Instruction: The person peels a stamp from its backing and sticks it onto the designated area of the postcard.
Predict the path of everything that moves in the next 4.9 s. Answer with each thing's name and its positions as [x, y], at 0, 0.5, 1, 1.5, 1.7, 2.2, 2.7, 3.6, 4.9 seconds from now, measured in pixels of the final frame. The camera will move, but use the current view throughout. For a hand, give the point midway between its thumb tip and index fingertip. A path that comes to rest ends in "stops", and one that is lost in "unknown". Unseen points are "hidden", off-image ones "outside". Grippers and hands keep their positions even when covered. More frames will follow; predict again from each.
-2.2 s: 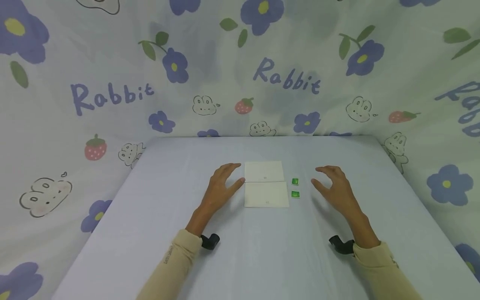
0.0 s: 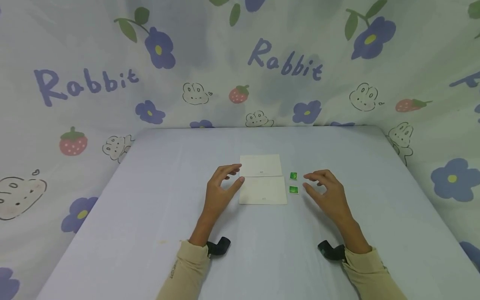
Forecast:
left hand: [234, 173] [235, 173] [237, 175] [240, 176] [240, 177] [242, 178] [243, 178] [244, 179] [247, 181]
right hand: [298, 183] [296, 186] [294, 188] [294, 189] [293, 189] [292, 190] [291, 190] [289, 190] [291, 185]

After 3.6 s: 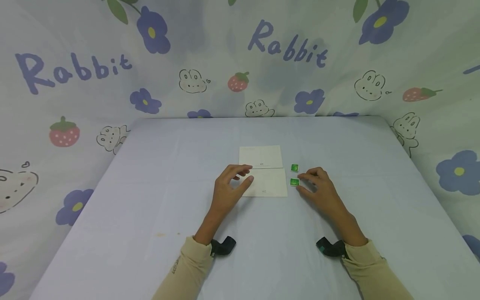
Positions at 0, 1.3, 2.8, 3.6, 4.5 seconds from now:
small green stamp: [295, 182] [297, 175] [294, 175] [287, 179] [280, 184]
left hand: [244, 173] [247, 175] [248, 176] [257, 179] [264, 184]
right hand: [291, 184] [293, 179] [290, 179] [282, 182] [276, 189]

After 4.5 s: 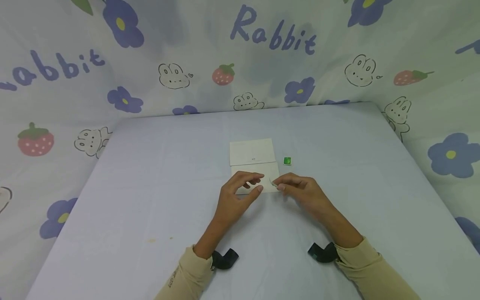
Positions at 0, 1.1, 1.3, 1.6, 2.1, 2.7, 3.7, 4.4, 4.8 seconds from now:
small green stamp: [271, 182] [269, 191] [269, 191] [269, 188] [264, 182] [267, 187] [269, 185] [270, 185] [266, 181]

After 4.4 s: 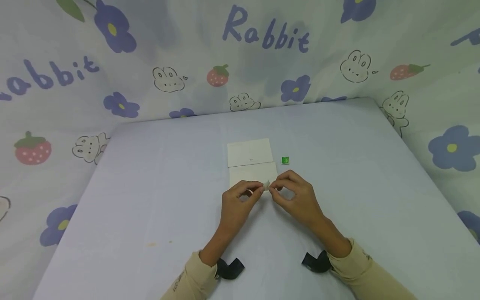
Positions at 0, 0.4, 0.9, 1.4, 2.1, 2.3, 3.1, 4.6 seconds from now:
translucent white stamp backing: hidden [275, 180] [288, 179] [290, 183] hidden hidden hidden hidden
left hand: [256, 188] [251, 185] [251, 185] [250, 186] [255, 189] [255, 190] [254, 189] [224, 160]
right hand: [264, 191] [272, 182] [285, 178] [286, 181] [272, 182] [267, 186] [265, 188] [270, 184]

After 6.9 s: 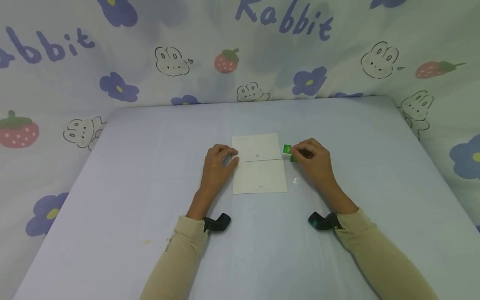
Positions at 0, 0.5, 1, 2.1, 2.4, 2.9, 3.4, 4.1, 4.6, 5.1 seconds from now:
small green stamp: [287, 149] [283, 143] [278, 140] [272, 138] stops
right hand: [285, 151] [280, 145] [276, 141] [269, 138] [269, 139] [269, 137] [265, 136] [265, 138] [264, 141] [266, 136]

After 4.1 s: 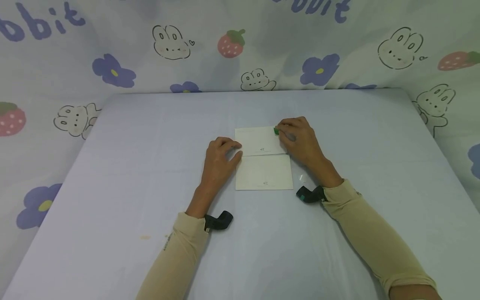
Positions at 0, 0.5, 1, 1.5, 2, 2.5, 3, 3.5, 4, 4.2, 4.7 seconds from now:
small green stamp: [300, 154] [300, 154] [300, 154] [300, 154] [300, 154] [300, 154] [300, 154] [301, 154] [304, 158] [305, 157] [306, 163]
right hand: [270, 131] [270, 135] [272, 129] [271, 134] [283, 133] [293, 141] [296, 152] [296, 157] [299, 155] [301, 155] [302, 160]

